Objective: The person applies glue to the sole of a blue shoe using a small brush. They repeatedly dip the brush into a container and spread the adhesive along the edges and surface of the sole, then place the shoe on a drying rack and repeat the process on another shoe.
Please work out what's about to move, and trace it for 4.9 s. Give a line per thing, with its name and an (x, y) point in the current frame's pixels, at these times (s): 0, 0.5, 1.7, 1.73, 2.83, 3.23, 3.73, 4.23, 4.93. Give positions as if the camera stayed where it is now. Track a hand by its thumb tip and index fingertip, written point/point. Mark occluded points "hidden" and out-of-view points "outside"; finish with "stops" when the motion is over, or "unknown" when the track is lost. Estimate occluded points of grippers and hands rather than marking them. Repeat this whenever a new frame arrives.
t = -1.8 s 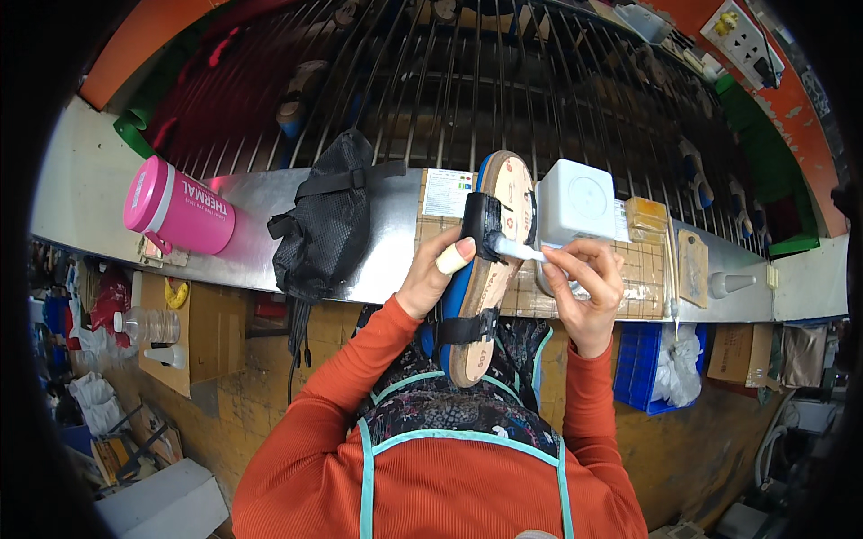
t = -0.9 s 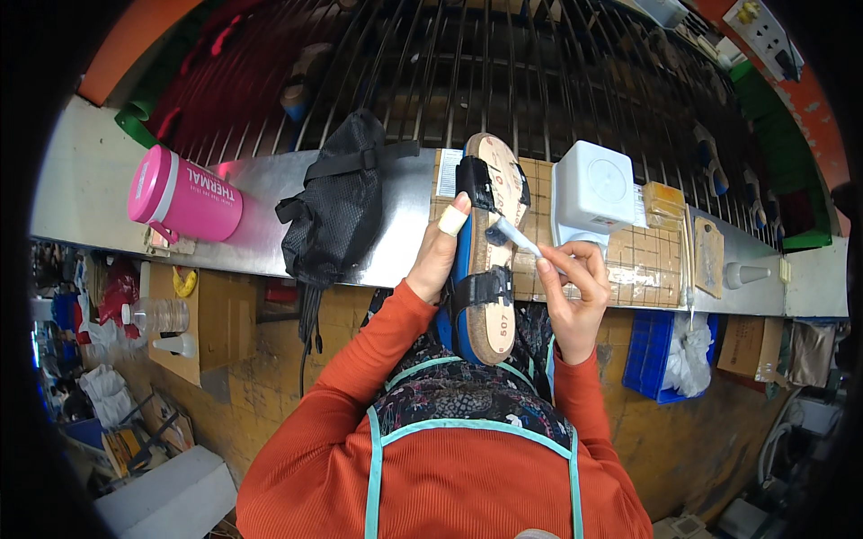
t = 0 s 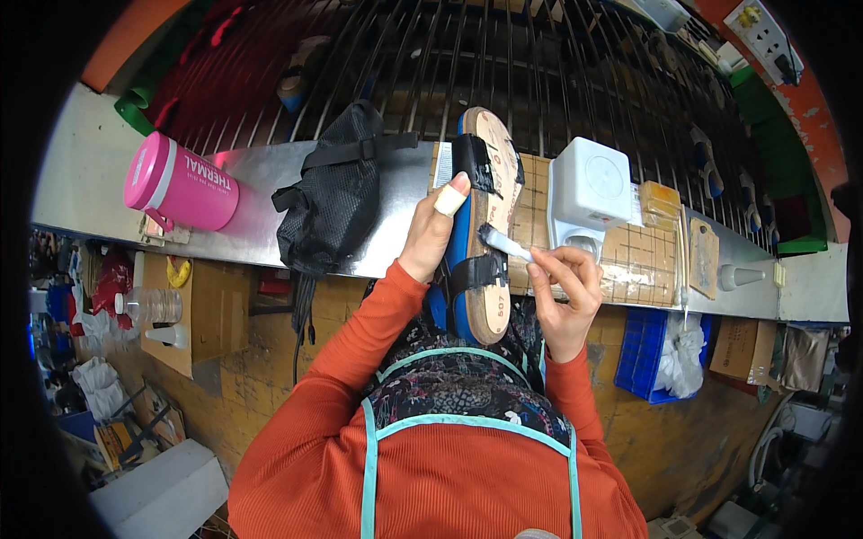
blue-lasted sandal with black straps: (481, 226) (479, 213) (464, 152) (464, 150) (446, 158) (446, 161) (458, 161) (477, 156) (437, 208)
small white glue brush: (512, 248) (511, 268) (576, 263) (575, 263) (587, 270) (589, 271) (583, 269) (592, 265) (595, 264)
left hand: (455, 177)/(481, 187) (455, 162)/(482, 172) (455, 128)/(500, 143) (454, 127)/(502, 142) (436, 141)/(480, 142) (442, 140)/(480, 141) (455, 136)/(495, 145) (466, 132)/(516, 143) (403, 175)/(481, 178)
right hand: (530, 268)/(534, 251) (532, 285)/(535, 268) (587, 274)/(592, 263) (585, 276)/(592, 263) (612, 287)/(610, 272) (614, 285)/(613, 273) (615, 277)/(617, 266) (613, 270)/(619, 263) (602, 277)/(607, 272)

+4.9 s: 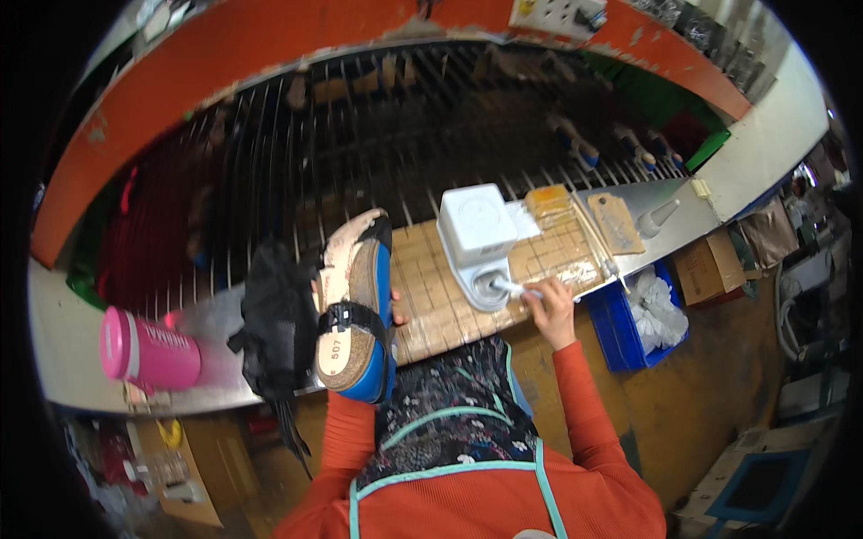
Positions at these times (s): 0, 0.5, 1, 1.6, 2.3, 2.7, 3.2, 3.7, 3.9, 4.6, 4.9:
blue-lasted sandal with black straps: (356, 306) (380, 319) (393, 296) (390, 292) (394, 292) (406, 301) (399, 340) (405, 382) (417, 385) (389, 311) (362, 285)
small white glue brush: (515, 287) (512, 285) (498, 330) (455, 336) (452, 331) (459, 335) (417, 355) (392, 368) (402, 368) (399, 302) (409, 374)
left hand: (319, 290)/(381, 266) (318, 299)/(364, 270) (340, 265)/(385, 249) (359, 264)/(383, 273) (361, 257)/(383, 258) (363, 243)/(404, 251) (372, 296)/(412, 285) (382, 339)/(443, 357) (389, 343)/(450, 366) (331, 268)/(395, 249) (294, 261)/(361, 230)
right hand: (527, 294)/(529, 287) (526, 290)/(527, 283) (506, 332)/(503, 321) (473, 346)/(470, 328) (470, 337)/(466, 320) (476, 337)/(470, 322) (433, 344)/(417, 331) (405, 348)/(386, 341) (417, 350)/(399, 341) (433, 300)/(419, 282) (435, 364)/(426, 349)

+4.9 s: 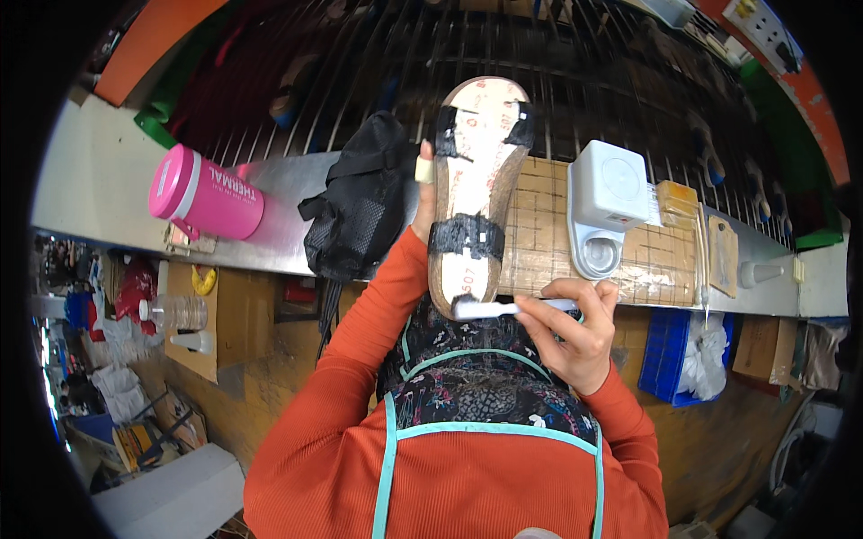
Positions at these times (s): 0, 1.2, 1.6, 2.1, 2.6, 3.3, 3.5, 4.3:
blue-lasted sandal with black straps: (476, 195) (495, 197) (484, 195) (549, 163) (690, 127) (631, 118) (619, 113) (604, 101)
small white glue brush: (492, 310) (594, 264) (577, 271) (657, 223) (723, 210) (664, 147) (644, 138) (717, 151)
left hand: (410, 142)/(497, 138) (480, 178)/(545, 182) (471, 169)/(531, 176) (441, 146)/(504, 131) (457, 152)/(509, 154) (456, 159)/(494, 157) (455, 159)/(494, 156) (472, 163)/(510, 161)
right hand: (523, 311)/(523, 292) (589, 276)/(559, 273) (540, 298)/(547, 289) (577, 249)/(624, 233) (716, 194)/(706, 184) (626, 149)/(648, 151) (618, 164)/(635, 154) (691, 161)/(721, 154)

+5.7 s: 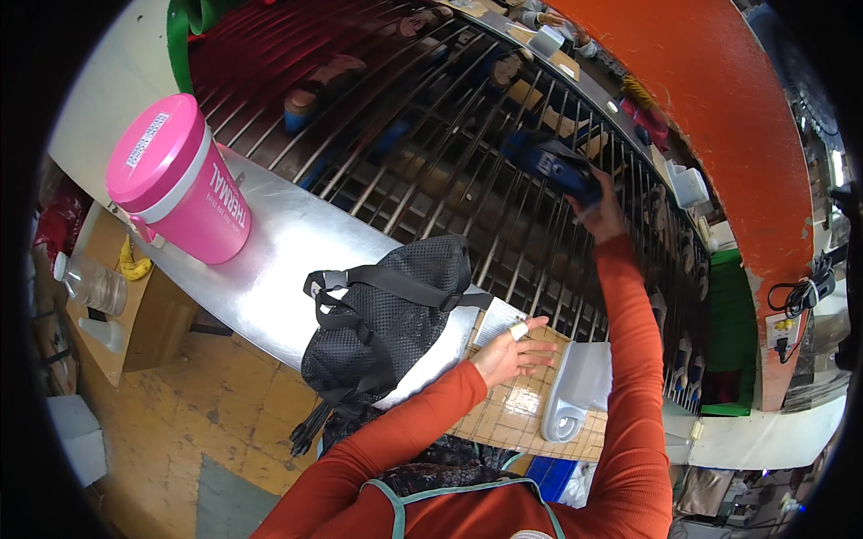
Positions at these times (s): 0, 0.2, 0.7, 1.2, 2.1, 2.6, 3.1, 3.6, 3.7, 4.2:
blue-lasted sandal with black straps: (553, 164) (500, 150) (441, 168) (431, 159) stops
small white glue brush: hidden (563, 161) (467, 152) hidden hidden (693, 363) (615, 463) (572, 430) (569, 422) (566, 421)
blue-lasted sandal with white straps: (654, 323) (654, 323) (654, 323) (654, 323) (647, 317) (659, 350) (551, 453) (480, 413) (455, 411) (450, 418)
left hand: (526, 320)/(546, 320) (525, 319)/(545, 320) (516, 318)/(538, 322) (516, 314)/(538, 314) (495, 305)/(514, 305) (497, 303)/(518, 301) (528, 473)/(542, 425) (497, 487)/(449, 319) (481, 474)/(421, 320) (473, 409)/(444, 389)
right hand: (595, 168)/(584, 169) (526, 152)/(541, 155) (426, 203)/(472, 169) (640, 330)/(661, 309) (637, 333)/(655, 328) (673, 356)/(674, 363) (571, 496)/(594, 464) (577, 441)/(577, 441) (576, 434)/(577, 434) (574, 432)/(575, 433)

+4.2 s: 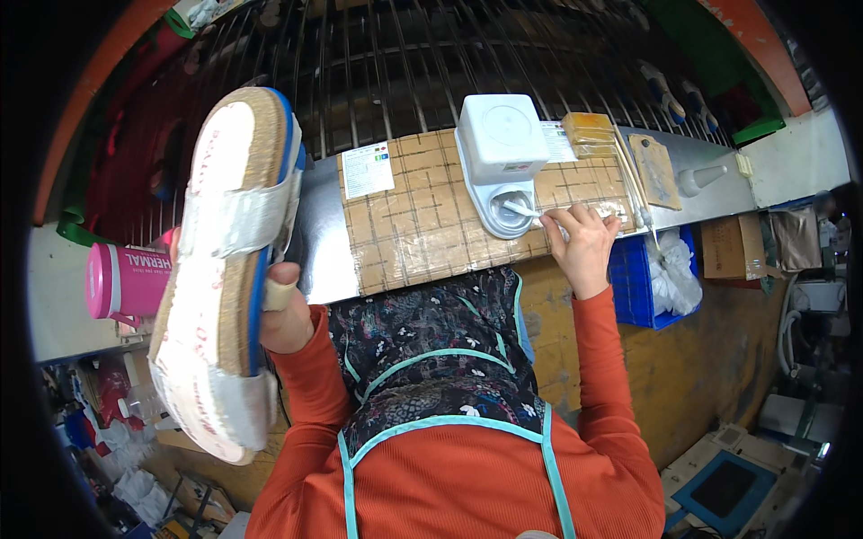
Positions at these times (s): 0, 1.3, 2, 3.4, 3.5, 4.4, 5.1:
small white glue brush: (529, 212) (434, 186) (442, 177) (466, 191) (462, 205) (440, 199) (435, 220)
blue-lasted sandal with white straps: (229, 269) (404, 236) (402, 233) (402, 240) (402, 240) (394, 227) (386, 219)
left hand: (268, 253)/(191, 252) (385, 212)/(368, 189) (395, 226)/(379, 199) (385, 221)/(376, 196) (385, 219)/(373, 196) (379, 209)/(384, 191) (361, 199)/(356, 178)
right hand: (547, 217)/(551, 218) (453, 206)/(454, 184) (473, 191)/(472, 167) (489, 197)/(490, 174) (485, 210)/(484, 188) (472, 221)/(474, 198) (464, 232)/(462, 211)

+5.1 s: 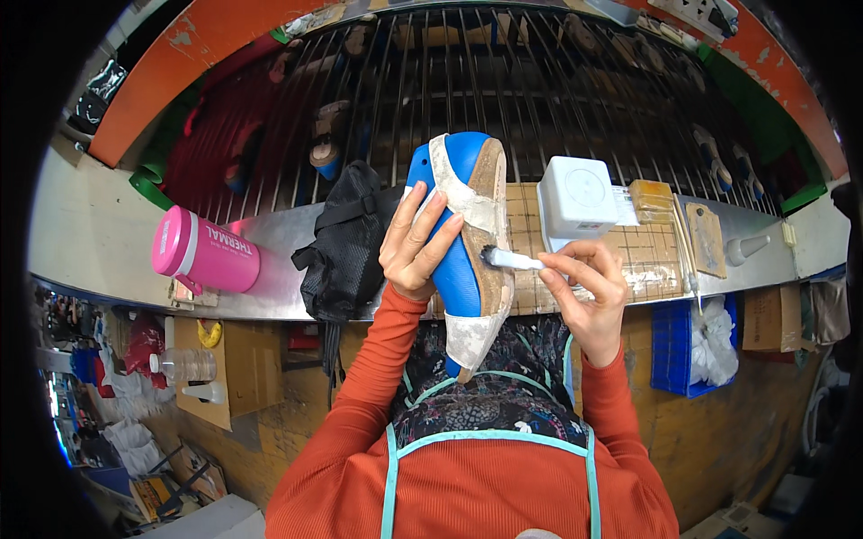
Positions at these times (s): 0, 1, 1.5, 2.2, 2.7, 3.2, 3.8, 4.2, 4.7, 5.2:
small white glue brush: (519, 260) (543, 245) (527, 277) (527, 272) (538, 280) (602, 269) (574, 287) (550, 288) (541, 264) (542, 254)
blue-lasted sandal with white straps: (471, 253) (470, 229) (466, 218) (472, 211) (478, 204) (464, 229) (488, 242) (486, 243) (476, 235) (500, 240)
left hand: (458, 232)/(461, 213) (458, 205)/(441, 184) (458, 196)/(441, 171) (454, 186)/(445, 159) (465, 182)/(452, 149) (476, 214)/(428, 175) (475, 227)/(467, 193) (473, 234)/(472, 194) (465, 228)/(460, 190) (488, 239)/(481, 200)
right hand: (541, 274)/(543, 256) (551, 271)/(556, 256) (541, 290)/(544, 274) (539, 287)/(545, 272) (550, 285)/(556, 269) (612, 284)/(616, 278) (589, 299)/(586, 295) (566, 302)/(568, 287) (558, 281)/(564, 265) (559, 268)/(563, 250)

